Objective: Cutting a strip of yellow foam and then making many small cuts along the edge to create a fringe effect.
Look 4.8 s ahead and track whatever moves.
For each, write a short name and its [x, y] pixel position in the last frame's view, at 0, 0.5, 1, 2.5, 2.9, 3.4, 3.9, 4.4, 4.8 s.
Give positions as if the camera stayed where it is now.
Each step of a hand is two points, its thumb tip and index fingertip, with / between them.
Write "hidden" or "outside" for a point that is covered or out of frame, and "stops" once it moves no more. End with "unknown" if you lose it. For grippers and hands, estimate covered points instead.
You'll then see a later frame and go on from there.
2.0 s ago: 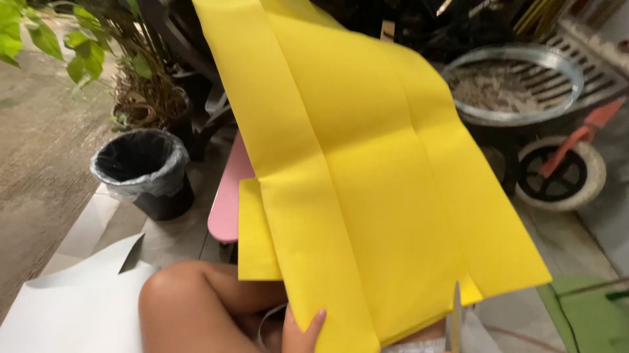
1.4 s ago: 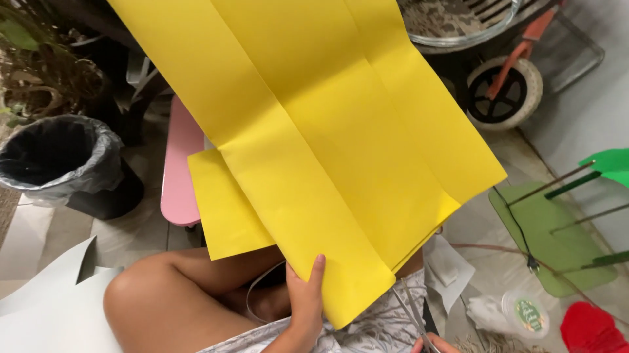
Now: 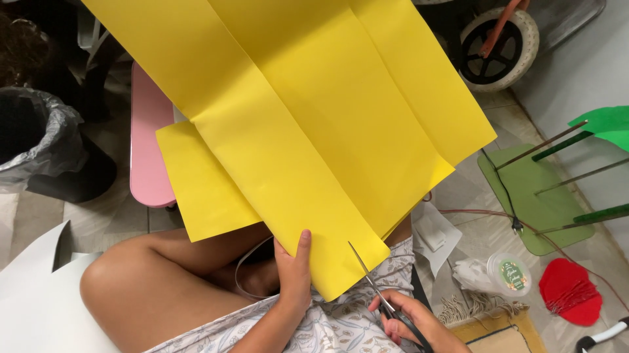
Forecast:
large yellow foam sheet: [300, 103] [299, 102] [302, 107] [299, 96] [300, 96] [314, 82] [304, 87] [284, 91] [292, 89]
black-handled scissors: [381, 297] [382, 295] [382, 298] [361, 268] [360, 266] [358, 252] [354, 249] stops
left hand: [307, 234]/[295, 226] [307, 233]/[295, 225] [307, 233]/[294, 225] [314, 235]/[301, 229] [315, 237]/[302, 229] [325, 245]/[310, 231] [319, 250]/[305, 229] [282, 238]/[297, 231] [287, 238]/[298, 231]
right hand: [384, 323]/[372, 311] [386, 321]/[372, 309] [384, 321]/[372, 308] [360, 287]/[360, 264] [357, 291]/[358, 262] [368, 277]/[360, 259] [357, 272]/[349, 252] [347, 273]/[342, 255] [350, 277]/[349, 255]

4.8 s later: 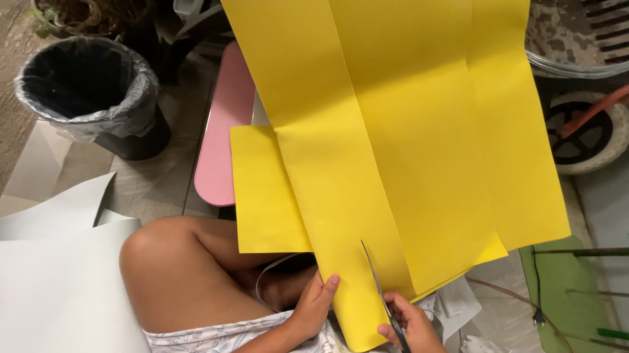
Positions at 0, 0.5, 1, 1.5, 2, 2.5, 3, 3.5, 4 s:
black-handled scissors: [384, 302] [383, 300] [382, 289] [382, 291] [379, 289] [376, 274] [372, 258] [370, 246] [367, 227]
left hand: [336, 278]/[345, 271] [336, 280]/[344, 273] [341, 287]/[348, 285] [341, 290]/[349, 286] [338, 289]/[344, 291] [343, 295]/[344, 301] [342, 298]/[347, 291] [343, 298]/[347, 295] [345, 300]/[347, 299]
right hand: [377, 330]/[378, 303] [378, 324]/[378, 306] [374, 311]/[373, 293] [373, 312]/[373, 293] [370, 310]/[370, 296] [365, 293]/[370, 277] [364, 279]/[366, 262] [359, 263]/[363, 252] [355, 243]/[361, 231]

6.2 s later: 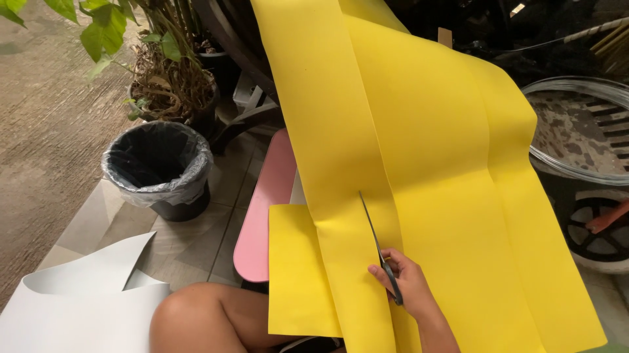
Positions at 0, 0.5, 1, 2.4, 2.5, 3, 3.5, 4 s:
large yellow foam sheet: hidden hidden [426, 192] [422, 182] [422, 182] [426, 188] [421, 175] [422, 175]
black-handled scissors: [380, 255] [381, 242] [378, 241] [383, 238] [383, 237] [377, 214] [373, 214] [369, 198]
right hand: [370, 268]/[374, 263] [369, 252]/[371, 243] [370, 254]/[369, 247] [370, 253]/[372, 246] [371, 252]/[373, 246] [367, 230]/[367, 222] [363, 231]/[364, 221] [360, 214]/[360, 207]

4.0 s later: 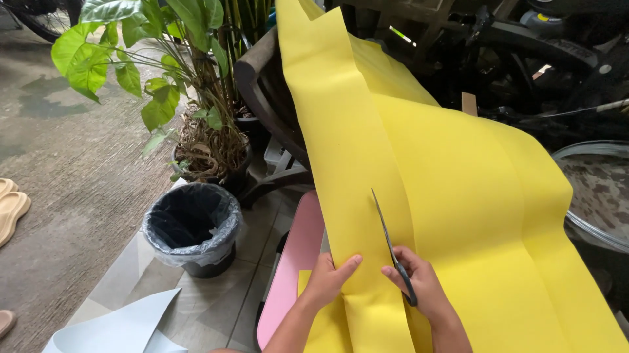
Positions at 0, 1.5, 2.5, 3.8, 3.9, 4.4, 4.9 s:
large yellow foam sheet: [447, 230] [449, 231] [457, 229] [451, 213] [449, 213] stops
black-handled scissors: [392, 254] [387, 224] [377, 197] [364, 165] [363, 165] [358, 150] [354, 144]
left hand: [356, 260]/[358, 263] [359, 265]/[358, 273] stops
right hand: [383, 271]/[383, 262] [376, 237]/[380, 235] [368, 206]/[372, 206] [355, 174]/[355, 178] [353, 176]/[355, 179] [347, 156]/[350, 162] [342, 149]/[347, 156]

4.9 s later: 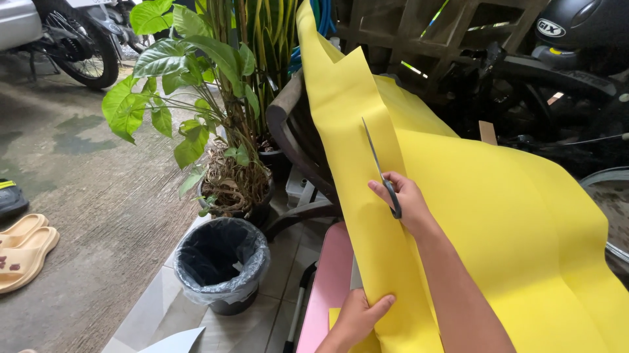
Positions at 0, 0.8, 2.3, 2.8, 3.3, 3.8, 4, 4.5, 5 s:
large yellow foam sheet: [477, 240] [472, 238] [474, 224] [482, 235] [510, 260] [545, 328] [547, 349] [543, 348] [484, 323]
black-handled scissors: [382, 176] [373, 158] [366, 132] [391, 158] [451, 268] outside outside outside outside
left hand: [389, 300]/[389, 307] [387, 300]/[385, 304] [389, 315]/[384, 312] [315, 117]/[317, 111] [452, 128]/[393, 79] [409, 301]/[397, 284] [407, 330]/[402, 319] outside outside
right hand: [371, 183]/[376, 188] [361, 162]/[366, 170] [357, 141]/[359, 145] [377, 175]/[380, 167] [431, 301]/[430, 277] outside outside outside outside

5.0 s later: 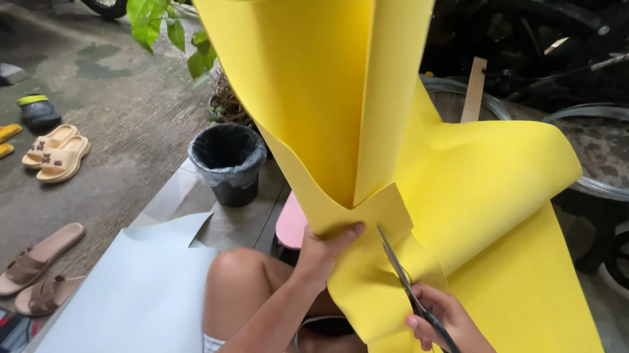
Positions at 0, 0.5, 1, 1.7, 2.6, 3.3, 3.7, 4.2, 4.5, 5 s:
large yellow foam sheet: [403, 162] [393, 171] [397, 170] [400, 166] [405, 166] [402, 166] [370, 171] [364, 162] [534, 224] [574, 217]
black-handled scissors: [409, 289] [415, 297] [402, 283] [400, 281] [397, 276] [395, 271] [570, 328] outside outside outside
narrow yellow foam strip: hidden hidden hidden hidden hidden [429, 251] [617, 223] [534, 328] outside outside
left hand: [358, 233]/[355, 218] [360, 243]/[358, 227] [344, 214]/[349, 215] [348, 217]/[351, 225] [353, 226]/[348, 237] [352, 230]/[349, 224] [299, 218]/[300, 210] [294, 211]/[289, 193] [369, 281]/[389, 271] [435, 296]/[447, 290]
right hand: [409, 321]/[404, 308] [409, 325]/[411, 311] [398, 311]/[396, 294] [394, 310]/[396, 296] [393, 306]/[394, 293] [390, 302]/[391, 293] outside/[540, 320] outside outside outside

